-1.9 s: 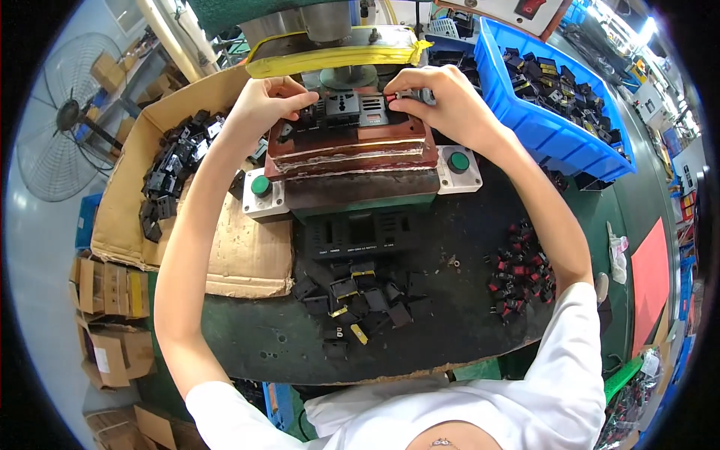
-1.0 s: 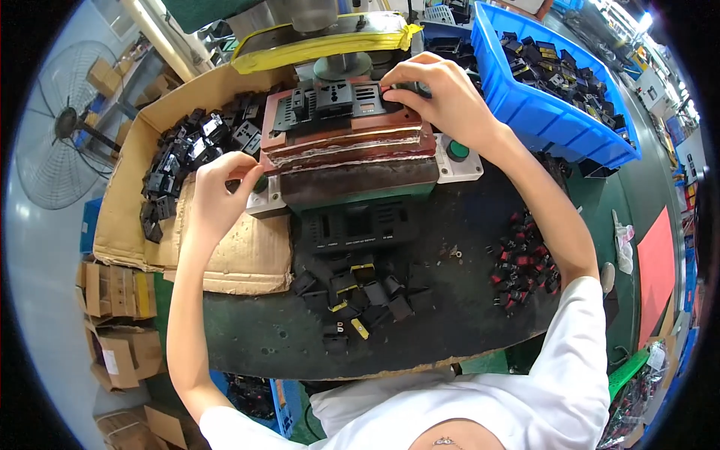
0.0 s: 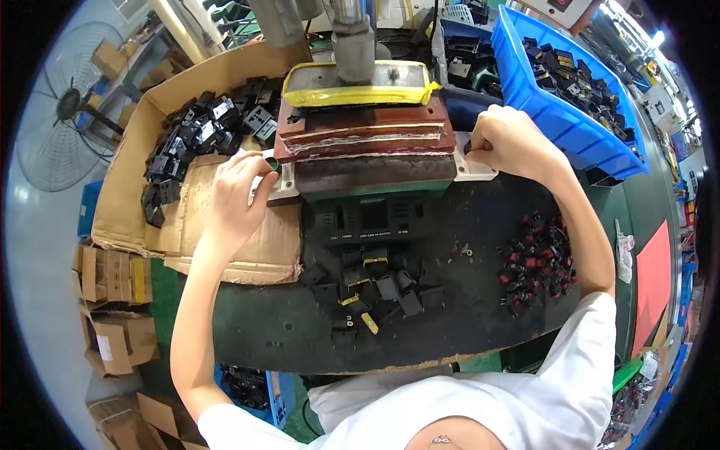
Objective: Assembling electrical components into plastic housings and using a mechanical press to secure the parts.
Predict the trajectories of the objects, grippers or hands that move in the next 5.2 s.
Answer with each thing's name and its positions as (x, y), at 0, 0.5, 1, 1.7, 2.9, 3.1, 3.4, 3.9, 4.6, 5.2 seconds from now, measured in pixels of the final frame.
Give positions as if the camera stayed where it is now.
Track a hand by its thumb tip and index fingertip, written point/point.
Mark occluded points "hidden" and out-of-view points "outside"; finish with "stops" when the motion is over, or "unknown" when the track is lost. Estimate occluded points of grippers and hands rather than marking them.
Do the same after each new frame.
black vented faceplate: (359, 96) (359, 96) (359, 96) (353, 77) (334, 198) (347, 203) (351, 223) (351, 236) (343, 216) (101, 376)
square black universal socket: (355, 87) (355, 87) (355, 87) (355, 77) (346, 204) (352, 209) (352, 207) (343, 226) (343, 214) (100, 374)
narrow black socket: (319, 93) (319, 93) (319, 93) (316, 78) (304, 188) (305, 205) (298, 222) (286, 245) (292, 210) hidden
red rocker switch: (407, 84) (407, 84) (407, 84) hidden (411, 208) (417, 210) (419, 205) (411, 220) (412, 214) (75, 384)
left hand: (270, 174)/(265, 173) (262, 179)/(257, 156) (243, 175)/(232, 153) (272, 184)/(267, 163) (330, 233)/(347, 248) (336, 234)/(349, 239) (337, 238)/(343, 233) (336, 248)/(340, 236) (340, 244)/(356, 255) (136, 387)/(113, 337)
right hand: (478, 160)/(484, 152) (473, 153)/(477, 144) (453, 133)/(459, 129) (354, 109)/(337, 68) (355, 224)/(342, 178) (380, 223)/(365, 164) (420, 225)/(425, 207) (419, 233)/(425, 219) (417, 208)/(429, 228) (398, 241)/(397, 217)

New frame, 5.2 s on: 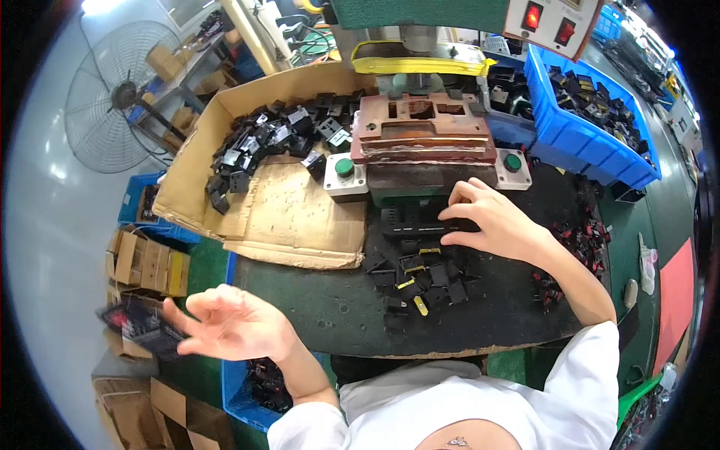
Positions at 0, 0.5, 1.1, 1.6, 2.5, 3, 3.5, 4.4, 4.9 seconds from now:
black vented faceplate: (425, 218) (421, 219) (419, 213) (434, 204) (433, 201) (427, 110) (415, 112) (421, 116) (421, 116)
square black universal socket: hidden hidden (277, 157) (303, 146) (300, 148) (289, 175) (279, 187) (264, 188) (347, 153)
left hand: (181, 343)/(170, 291) (307, 174)/(298, 157) (268, 158)/(265, 147) (322, 157)/(293, 144) (321, 153)/(284, 141) (305, 180)/(280, 160) (295, 195)/(268, 173) (279, 200)/(252, 173) (340, 168)/(331, 131)
right hand: (448, 237)/(447, 217) (442, 231)/(444, 220) (448, 208)/(442, 200) (458, 208)/(452, 198) (459, 193)/(456, 183) (474, 139)/(440, 111) (430, 127)/(430, 117) (494, 167)/(488, 148) (581, 228)/(581, 220)

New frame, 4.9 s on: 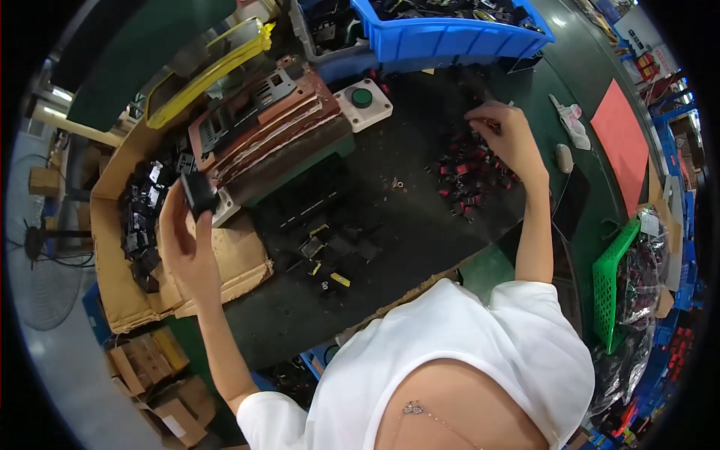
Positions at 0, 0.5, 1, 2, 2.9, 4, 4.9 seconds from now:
square black universal socket: (199, 193) (236, 102) (231, 105) (231, 112) stops
narrow black socket: hidden hidden hidden hidden (235, 176) (213, 129) (219, 125)
red rocker switch: hidden hidden hidden (430, 115) (345, 93) (283, 76) (283, 79)
left hand: (202, 210)/(176, 185) (242, 116)/(231, 86) (238, 114)/(226, 92) (317, 220)/(324, 207) (246, 186)/(226, 165) (213, 137)/(203, 124) (211, 201)/(211, 198)
right hand: (476, 122)/(471, 113) (460, 136)/(454, 123) (459, 129)/(455, 118) (431, 128)/(422, 103) (348, 108)/(350, 88) (285, 80)/(283, 69) (378, 103)/(378, 97)

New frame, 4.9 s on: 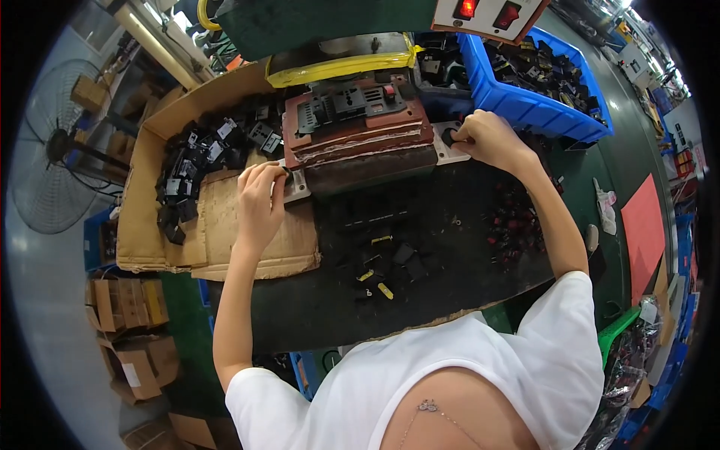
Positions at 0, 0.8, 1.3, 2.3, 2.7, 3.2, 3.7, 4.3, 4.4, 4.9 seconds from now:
black vented faceplate: (351, 107) (351, 107) (351, 107) (343, 183) (361, 191) (367, 193) (367, 204) (356, 207) (352, 205) (339, 226)
square black universal socket: (349, 101) (349, 101) (349, 101) (355, 159) (357, 185) (363, 189) (364, 196) (361, 203) (357, 204) (344, 223)
narrow black socket: (319, 110) (319, 110) (319, 110) (313, 190) (321, 194) (323, 200) (327, 205) (317, 198) (313, 196) (301, 221)
red rocker switch: (389, 92) (389, 92) (389, 92) (404, 151) (410, 177) (410, 179) (411, 191) (406, 213) (404, 214) (391, 229)
left hand: (280, 176)/(281, 173) (264, 177)/(266, 169) (280, 183)/(281, 177) (313, 198)/(311, 188) (321, 211)/(314, 202) (320, 210)/(317, 202) (326, 217)/(318, 209) (297, 214)/(299, 190) (286, 218)/(303, 185) (383, 241)/(384, 226)
right hand: (459, 145)/(459, 139) (458, 146)/(462, 141) (396, 104)/(386, 86) (368, 190)/(333, 164) (413, 190)/(410, 169) (413, 194)/(411, 174) (415, 204)/(423, 195) (409, 214)/(415, 212) (407, 217)/(412, 217) (396, 231)/(406, 228)

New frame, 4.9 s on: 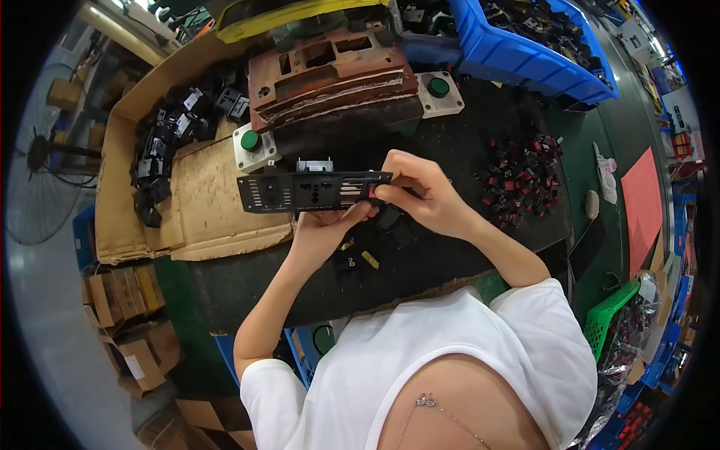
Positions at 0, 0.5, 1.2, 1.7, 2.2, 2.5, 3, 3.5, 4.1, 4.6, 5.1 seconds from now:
black vented faceplate: (315, 191) (325, 217) (325, 220) (324, 189) (335, 176) (333, 172) (342, 173) (344, 184) (336, 194) (292, 214) (176, 321)
square black universal socket: (316, 188) (329, 200) (328, 204) (323, 183) (339, 171) (339, 171) (355, 169) (345, 174) (341, 192) (288, 206) (174, 321)
narrow black socket: (271, 190) (287, 220) (285, 222) (286, 176) (299, 163) (296, 162) (308, 170) (301, 181) (289, 203) (241, 219) (165, 340)
red rocker switch: (374, 191) (369, 185) (370, 194) (377, 194) (391, 184) (393, 185) (409, 173) (404, 179) (408, 185) (356, 190) (182, 294)
left hand: (364, 205)/(365, 189) (355, 207)/(359, 195) (360, 219)/(364, 209) (369, 218)/(383, 210) (334, 184)/(344, 194) (331, 186)/(330, 189) (312, 186)/(301, 179) (308, 180)/(289, 186) (249, 191)/(248, 179) (299, 271)/(324, 258) (185, 319)/(220, 329)
right hand: (378, 194)/(390, 190) (379, 193)/(382, 182) (379, 205)/(389, 193) (380, 181)/(378, 184) (394, 173)/(393, 172) (396, 174)/(397, 172) (414, 161)/(411, 155) (403, 170)/(399, 164) (411, 166)/(406, 161) (343, 174)/(338, 181) (376, 161)/(376, 149)

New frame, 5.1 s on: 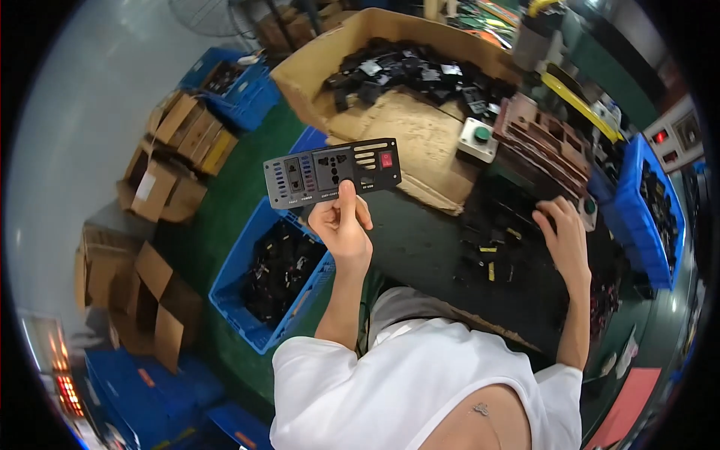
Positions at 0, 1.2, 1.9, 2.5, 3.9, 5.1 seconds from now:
black vented faceplate: (518, 202) (526, 179) (552, 130) (563, 134) stops
square black universal socket: hidden (369, 95) (458, 99) (554, 121) (560, 127) (560, 127)
left hand: (342, 180)/(354, 217) (360, 100)/(369, 84) (446, 115)/(453, 86) (544, 127)/(552, 110) (520, 277)/(537, 263) (506, 117)/(518, 113)
right hand: (540, 214)/(543, 208) (553, 198)/(550, 187) (552, 144)/(559, 134) (594, 263)/(596, 258) (577, 302)/(581, 289) (592, 217)/(592, 204)

